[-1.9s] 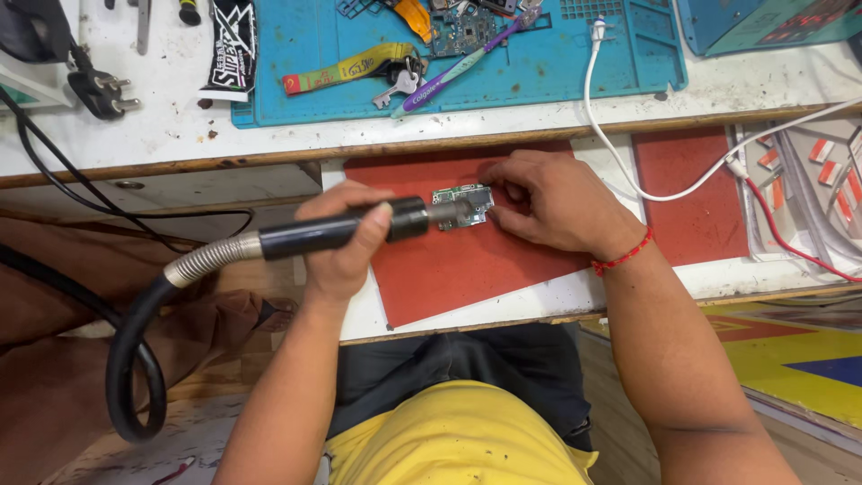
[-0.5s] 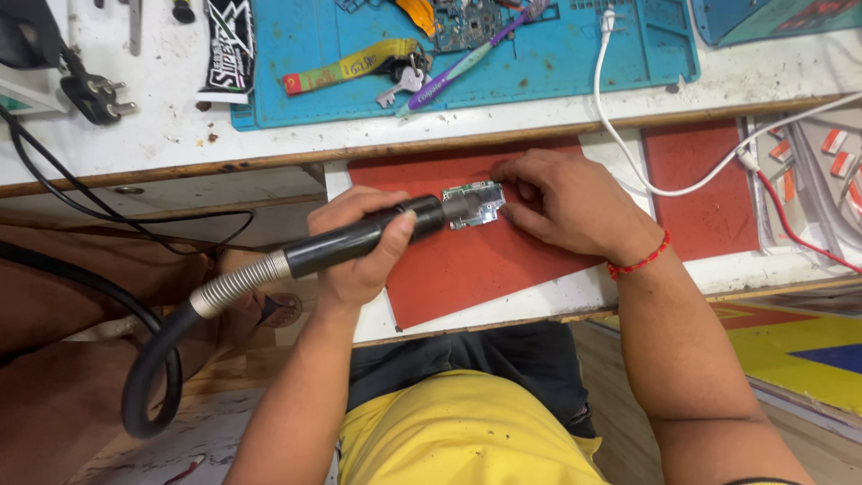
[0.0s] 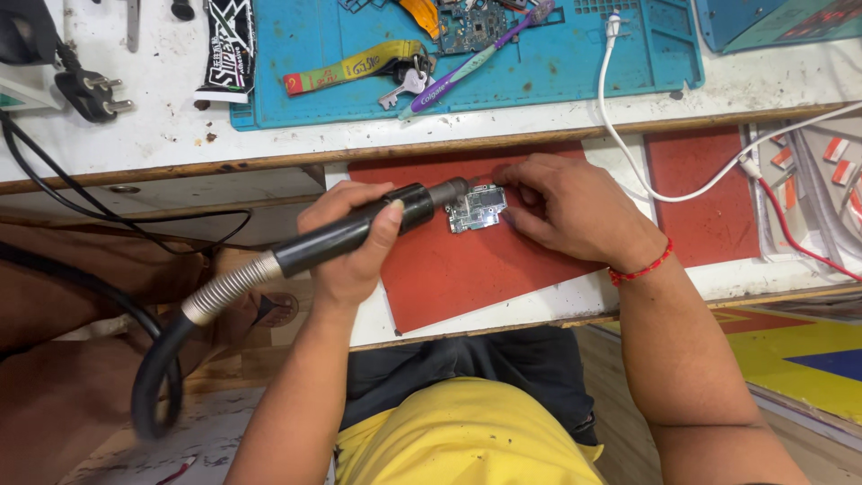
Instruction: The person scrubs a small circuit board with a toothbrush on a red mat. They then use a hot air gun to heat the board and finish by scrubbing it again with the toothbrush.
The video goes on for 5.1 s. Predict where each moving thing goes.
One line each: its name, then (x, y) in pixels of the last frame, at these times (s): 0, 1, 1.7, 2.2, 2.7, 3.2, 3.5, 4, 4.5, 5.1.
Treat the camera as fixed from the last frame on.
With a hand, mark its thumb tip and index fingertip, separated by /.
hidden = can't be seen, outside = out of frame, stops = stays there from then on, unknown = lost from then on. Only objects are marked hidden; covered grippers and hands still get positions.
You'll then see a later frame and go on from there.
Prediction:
left hand: (406, 217)/(399, 197) (401, 220)/(395, 202) (398, 218)/(392, 199) (401, 214)/(394, 197) (389, 215)/(384, 198) (394, 215)/(388, 198) (397, 218)/(390, 199) (411, 225)/(399, 198) (408, 221)/(397, 193) (412, 219)/(399, 195)
right hand: (511, 214)/(498, 176) (515, 208)/(502, 175) (514, 207)/(501, 172) (515, 207)/(501, 170) (500, 222)/(500, 173) (500, 230)/(500, 181) (501, 230)/(499, 180) (504, 226)/(497, 178) (515, 209)/(503, 177) (515, 211)/(504, 177)

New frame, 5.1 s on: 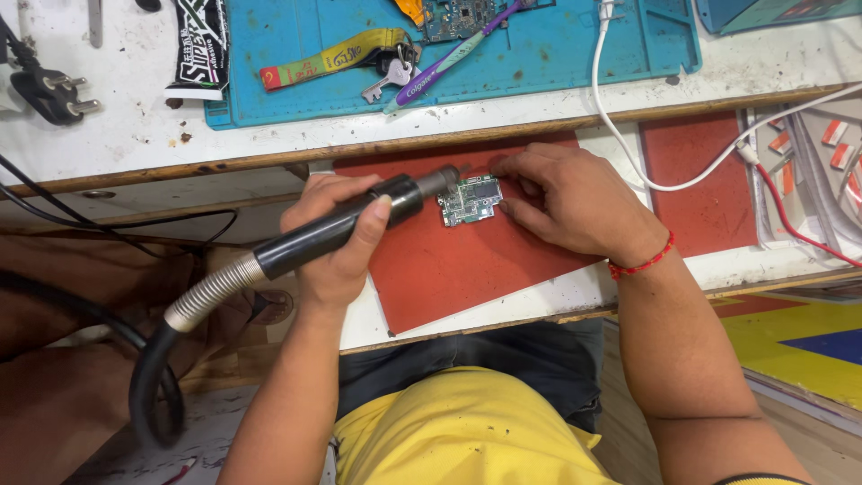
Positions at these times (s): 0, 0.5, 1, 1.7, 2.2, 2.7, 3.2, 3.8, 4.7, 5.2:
black hot air gun: (338, 229) (349, 239) (349, 246) (343, 238) (348, 239) (349, 243) (341, 237) (344, 235) (342, 231) (347, 240)
small green circuit board: (469, 199) (468, 199) (466, 197) (470, 196) (472, 194) (474, 193) (483, 188) (485, 190) (491, 191) (489, 196)

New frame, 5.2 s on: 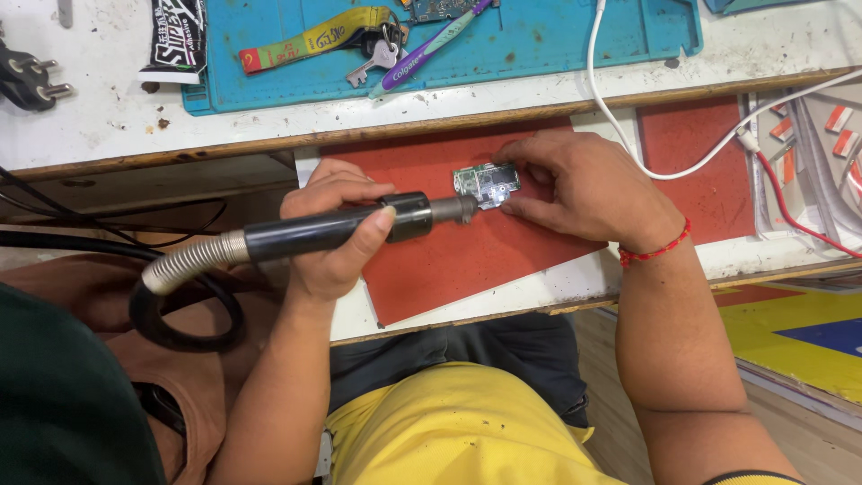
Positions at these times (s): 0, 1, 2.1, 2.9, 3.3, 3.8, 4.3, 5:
black hot air gun: (339, 229) (336, 222) (317, 228) (329, 230) (342, 245) (323, 239) (338, 241) (353, 243)
small green circuit board: (486, 185) (472, 187) (468, 194) (476, 192) (471, 191) stops
left hand: (388, 211)/(383, 186) (393, 211)/(385, 183) (366, 208)/(367, 188) (366, 209)/(370, 194) (389, 221)/(382, 201) (376, 220)/(371, 200) (389, 220)/(380, 200) (396, 216)/(389, 196)
right hand: (514, 206)/(501, 156) (511, 191)/(496, 157) (504, 197)/(491, 163) stops

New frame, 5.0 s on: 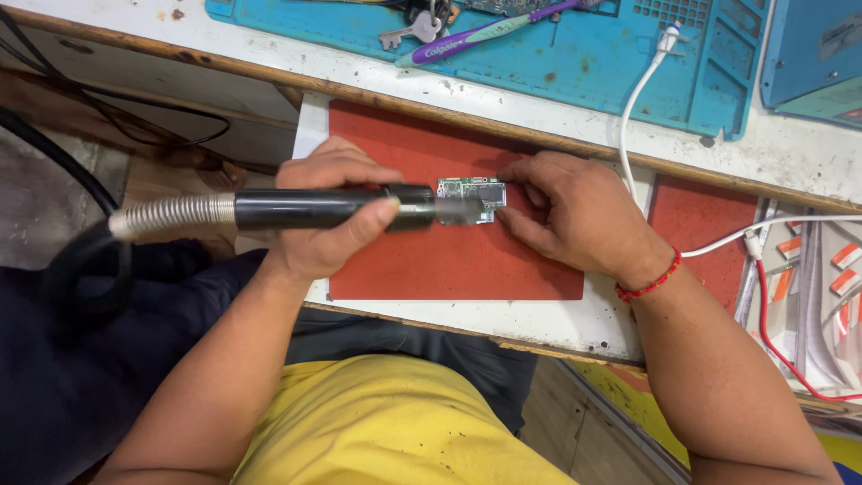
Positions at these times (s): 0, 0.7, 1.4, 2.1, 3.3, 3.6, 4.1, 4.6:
black hot air gun: (337, 209) (329, 187) (328, 189) (331, 199) (316, 175) (314, 171) (315, 186) (313, 205)
left hand: (389, 196)/(390, 173) (386, 189)/(386, 162) (380, 192)/(385, 168) (387, 204)/(389, 179) (370, 185)/(376, 159) (368, 184)/(376, 159) (372, 188)/(376, 164) (363, 198)/(367, 171)

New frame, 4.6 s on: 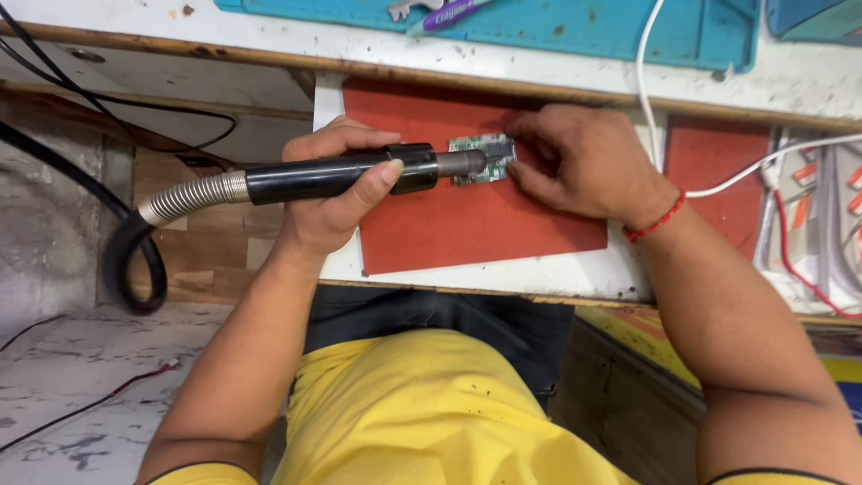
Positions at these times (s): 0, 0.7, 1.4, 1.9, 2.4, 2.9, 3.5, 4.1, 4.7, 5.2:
black hot air gun: (343, 175) (323, 172) (335, 178) (342, 188) (341, 179) (345, 185) (313, 177) (327, 189) (329, 194) (323, 184)
small green circuit board: (482, 158) (474, 157) (473, 162) (474, 165) (476, 159) (474, 164) (462, 171) (455, 165) (458, 169) (454, 181)
left hand: (390, 163)/(390, 138) (373, 167)/(378, 147) (388, 173)/(387, 146) (395, 177)/(393, 150) (394, 181)/(393, 153) (396, 178)/(395, 147) (359, 168)/(368, 151) (373, 175)/(374, 154) (368, 176)/(372, 158) (355, 169)/(363, 159)
right hand: (516, 168)/(512, 133) (507, 175)/(506, 135) (511, 175)/(506, 139) (512, 177)/(506, 139) (511, 177)/(507, 139) (509, 167)/(500, 129) (492, 181)/(494, 146) (482, 189)/(489, 164) stops

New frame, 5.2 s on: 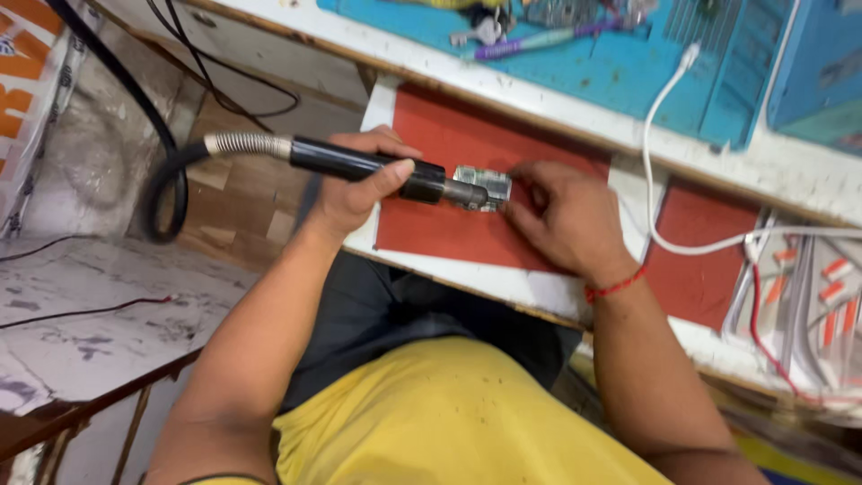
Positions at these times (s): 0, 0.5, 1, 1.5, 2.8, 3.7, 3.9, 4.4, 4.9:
black hot air gun: (369, 167) (369, 175) (363, 164) (361, 181) (381, 194) (383, 190) (381, 188) (383, 192) (382, 198)
left hand: (400, 160)/(407, 153) (407, 165)/(410, 152) (405, 160)/(410, 141) (407, 180)/(410, 166) (423, 192)/(423, 168) stops
right hand: (507, 205)/(512, 176) (512, 197)/(519, 164) (511, 191)/(518, 156) (507, 207)/(514, 176) (522, 202)/(520, 172) stops

